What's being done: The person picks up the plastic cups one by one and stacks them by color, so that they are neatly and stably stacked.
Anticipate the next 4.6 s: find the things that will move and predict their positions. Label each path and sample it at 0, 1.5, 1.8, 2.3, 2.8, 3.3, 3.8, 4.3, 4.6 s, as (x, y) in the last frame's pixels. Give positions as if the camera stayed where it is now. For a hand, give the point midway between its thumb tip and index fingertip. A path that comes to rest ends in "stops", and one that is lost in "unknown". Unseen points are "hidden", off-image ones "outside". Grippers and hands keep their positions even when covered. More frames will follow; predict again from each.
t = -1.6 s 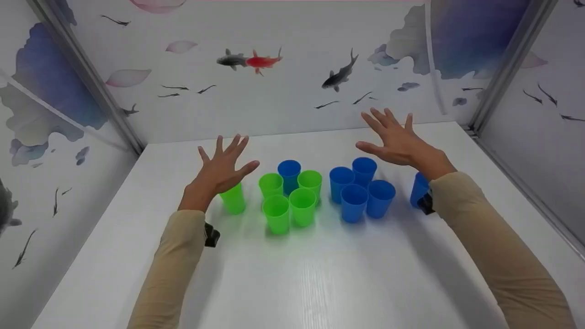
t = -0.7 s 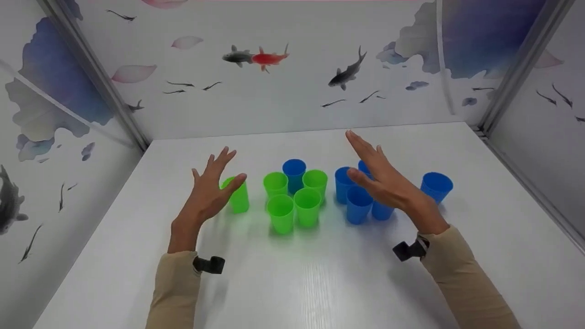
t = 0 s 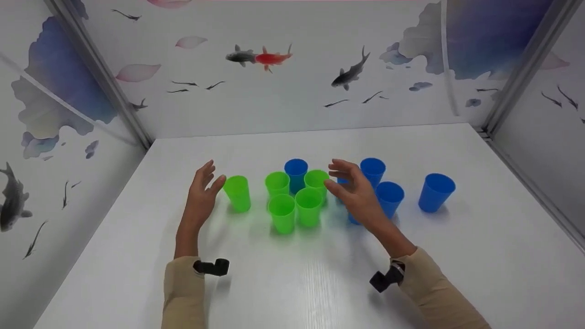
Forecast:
green plastic cup: (309, 207) (307, 206) (310, 200) (298, 172) (263, 163) (232, 162) (230, 172) (233, 178) (237, 189)
left hand: (225, 170) (245, 184) stops
right hand: (334, 172) (312, 198) (314, 192) (302, 165) (267, 154) (235, 153) (234, 162) (237, 169) (245, 168)

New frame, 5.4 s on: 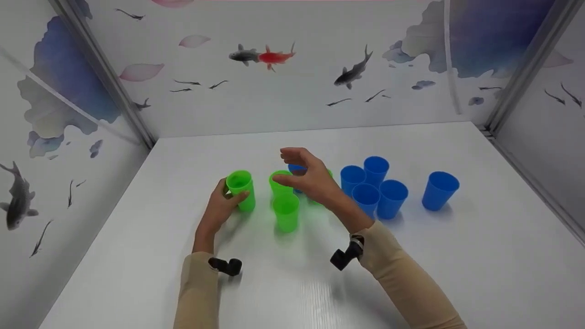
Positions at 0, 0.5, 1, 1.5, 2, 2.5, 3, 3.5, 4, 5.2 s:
green plastic cup: (286, 212) (286, 212) (286, 212) (287, 211) (286, 205) (272, 179) (248, 164) (233, 165) (235, 166) (239, 182)
right hand: (283, 165) (289, 191) (288, 202) (288, 204) (287, 197) (272, 171) (248, 157) (233, 157) (237, 158) (290, 174)

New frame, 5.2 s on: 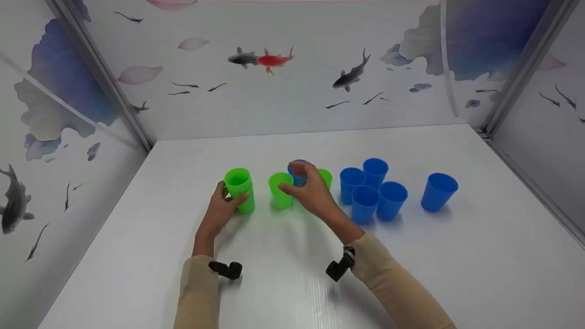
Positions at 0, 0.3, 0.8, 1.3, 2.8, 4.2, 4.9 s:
green plastic cup: (281, 192) (281, 192) (281, 192) (282, 189) (255, 144) (237, 180) (237, 180)
right hand: (289, 176) (294, 184) (290, 186) (287, 184) (260, 137) (243, 164) (271, 162)

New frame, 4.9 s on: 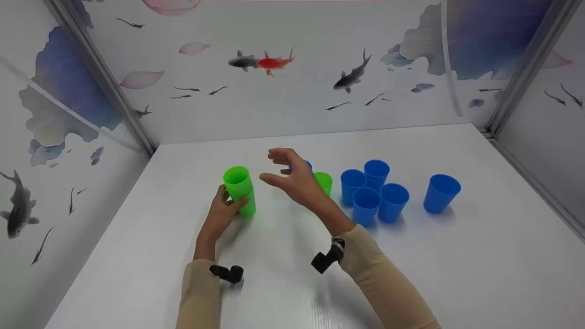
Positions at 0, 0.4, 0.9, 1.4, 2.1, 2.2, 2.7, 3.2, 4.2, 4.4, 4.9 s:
green plastic cup: (323, 185) (323, 185) (323, 185) (323, 185) (315, 188) (315, 188) (314, 185) (304, 175) (239, 145) (232, 153) (230, 164)
right hand: (270, 165) (300, 166) (313, 167) (317, 170) (318, 179) (318, 180) (318, 179) (307, 171) (242, 139) (236, 146) (233, 157)

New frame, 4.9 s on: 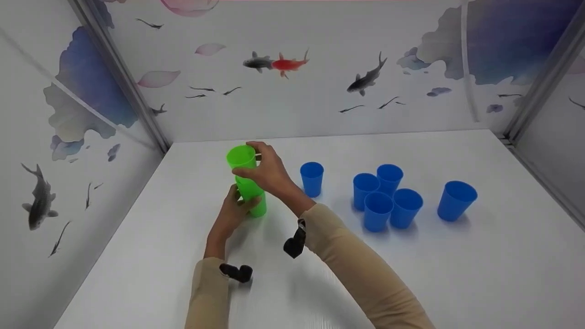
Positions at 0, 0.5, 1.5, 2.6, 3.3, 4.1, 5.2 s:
green plastic cup: (243, 164) (246, 172) (249, 178) stops
left hand: (258, 189) (258, 189) (258, 190) (260, 190) (259, 191) (256, 189) (264, 163)
right hand: (246, 158) (251, 165) (283, 159) (435, 146) (473, 174) (460, 189) (459, 189)

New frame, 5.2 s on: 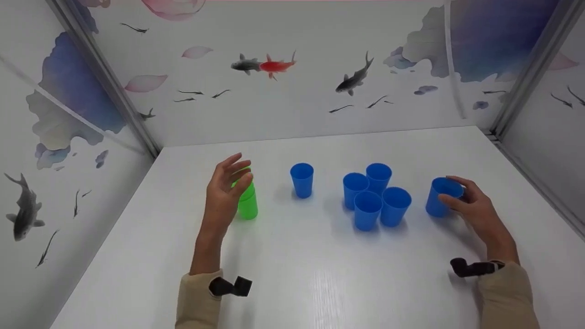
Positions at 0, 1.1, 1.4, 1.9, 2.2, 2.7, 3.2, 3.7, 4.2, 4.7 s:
blue plastic cup: (302, 180) (302, 180) (305, 178) (309, 179) (314, 170) (343, 153) (388, 145) (437, 150) (460, 163) (457, 177)
left hand: (252, 166) (302, 173) (305, 171) (310, 170) (315, 161) (343, 145) (388, 138) (436, 141) (459, 153) (456, 164)

